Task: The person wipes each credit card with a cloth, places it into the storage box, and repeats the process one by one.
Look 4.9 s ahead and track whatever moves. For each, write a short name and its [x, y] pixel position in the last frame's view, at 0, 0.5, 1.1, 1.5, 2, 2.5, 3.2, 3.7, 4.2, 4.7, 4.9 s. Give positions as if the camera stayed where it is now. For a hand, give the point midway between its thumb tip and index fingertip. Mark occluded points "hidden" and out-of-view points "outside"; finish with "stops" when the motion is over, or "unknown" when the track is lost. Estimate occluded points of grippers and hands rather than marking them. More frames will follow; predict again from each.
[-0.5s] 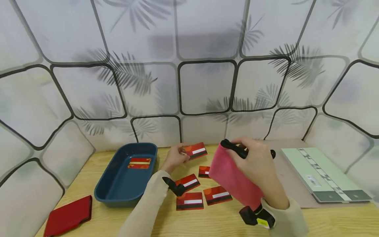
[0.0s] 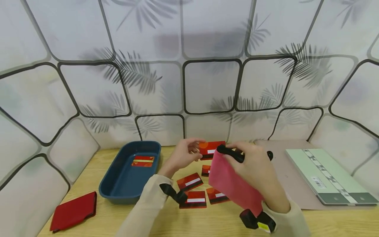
pink cloth with black trim: [233, 180] [220, 188] [217, 191] [218, 189] [223, 186] [233, 180] [229, 192] [215, 187] [222, 184] [234, 178] [244, 176]
red credit card: [211, 149] [210, 152] [207, 156] [205, 159] [202, 163] [205, 157] [210, 158] [203, 156] [203, 160] [207, 158] [207, 158]
left hand: [204, 148] [207, 154] [205, 161] [203, 163] [199, 161] [198, 157] [202, 158] [200, 159] [200, 158] [198, 157] [196, 156]
right hand: [224, 153] [209, 161] [208, 164] [209, 164] [217, 159] [230, 152] [220, 164] [208, 161] [216, 156] [231, 150] [238, 151]

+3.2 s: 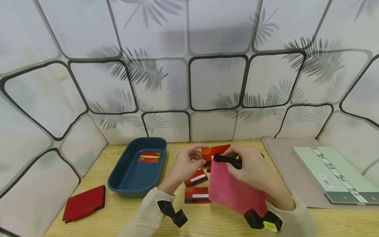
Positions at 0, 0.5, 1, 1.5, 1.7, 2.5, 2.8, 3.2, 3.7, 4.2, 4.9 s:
pink cloth with black trim: [234, 188] [220, 183] [228, 180] [240, 174] [249, 173] [225, 186] [222, 185] [225, 186] [232, 181] [243, 179] [238, 188]
red credit card: [215, 154] [209, 152] [208, 156] [213, 154] [212, 154] [208, 154] [207, 156] [205, 158] [208, 162] [210, 158] [213, 157]
left hand: [207, 154] [205, 156] [205, 154] [203, 153] [202, 152] [204, 156] [206, 158] [206, 160] [202, 160] [199, 158] [202, 156]
right hand: [225, 160] [213, 157] [222, 153] [237, 146] [243, 148] [214, 159] [212, 159] [216, 159] [225, 154] [238, 149] [225, 163]

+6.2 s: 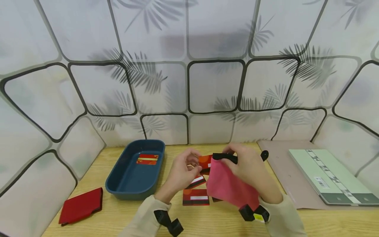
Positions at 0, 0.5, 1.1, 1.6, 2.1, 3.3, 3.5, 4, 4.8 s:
pink cloth with black trim: [230, 184] [239, 178] [242, 183] [223, 188] [227, 186] [242, 178] [242, 178] [242, 180] [223, 191]
red credit card: [207, 164] [210, 161] [210, 158] [207, 159] [204, 164] [205, 159] [203, 161] [200, 151] [206, 160]
left hand: [201, 163] [200, 161] [199, 157] [204, 161] [201, 163] [196, 161] [194, 158] [192, 161] [203, 162]
right hand: [222, 157] [233, 152] [232, 157] [212, 163] [216, 160] [237, 152] [237, 152] [234, 152] [210, 167]

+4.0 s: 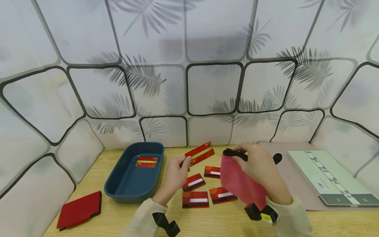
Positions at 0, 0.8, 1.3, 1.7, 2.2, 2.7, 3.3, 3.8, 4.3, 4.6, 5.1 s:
pink cloth with black trim: [241, 182] [223, 193] [219, 194] [223, 191] [230, 185] [250, 178] [232, 190] [221, 187] [223, 187] [227, 184] [234, 180]
red credit card: [200, 153] [205, 163] [202, 164] [201, 168] [203, 165] [205, 159] [209, 160] [204, 159] [201, 165] [202, 164] [203, 162]
left hand: [191, 164] [202, 164] [204, 167] [202, 166] [198, 161] [195, 156] [199, 158] [201, 162] [198, 162] [197, 161] [193, 160]
right hand: [233, 154] [209, 169] [206, 168] [214, 164] [224, 156] [242, 152] [222, 162] [209, 163] [215, 160] [220, 157] [229, 150]

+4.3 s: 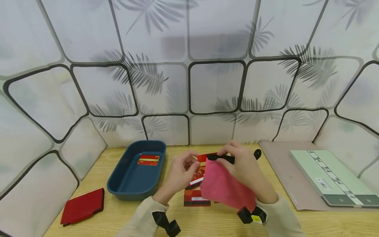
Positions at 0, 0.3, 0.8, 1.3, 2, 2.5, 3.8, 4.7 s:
pink cloth with black trim: [225, 185] [229, 182] [236, 178] [249, 177] [217, 188] [217, 188] [235, 177] [233, 180]
red credit card: [203, 163] [204, 162] [205, 159] [208, 161] [200, 159] [200, 160] [197, 161] [151, 153]
left hand: [201, 160] [199, 159] [196, 158] [197, 159] [202, 161] [200, 161] [183, 158] [141, 148]
right hand: [218, 158] [222, 155] [231, 149] [243, 148] [207, 162] [210, 159] [228, 151] [226, 152]

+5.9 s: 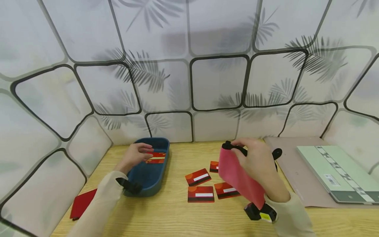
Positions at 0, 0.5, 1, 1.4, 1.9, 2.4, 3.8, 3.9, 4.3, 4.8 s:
pink cloth with black trim: [239, 176] [240, 175] [244, 174] [243, 174] [241, 177] [240, 177] [236, 182] [236, 182] [228, 193] [220, 194]
red credit card: [198, 178] [198, 178] [198, 178] [198, 178] [198, 177] [196, 177] [203, 172] [204, 172] [202, 169] hidden
red credit card: [201, 194] [201, 194] [201, 194] [201, 194] [201, 194] [200, 192] [196, 201] stops
left hand: [153, 152] [179, 163] [193, 172] [193, 178] [194, 179] [192, 179] [195, 164] [196, 165] [200, 163] [203, 166]
right hand: [232, 146] [234, 145] [238, 143] [237, 144] [234, 147] [232, 147] [227, 150] [225, 152] [213, 164] [208, 168]

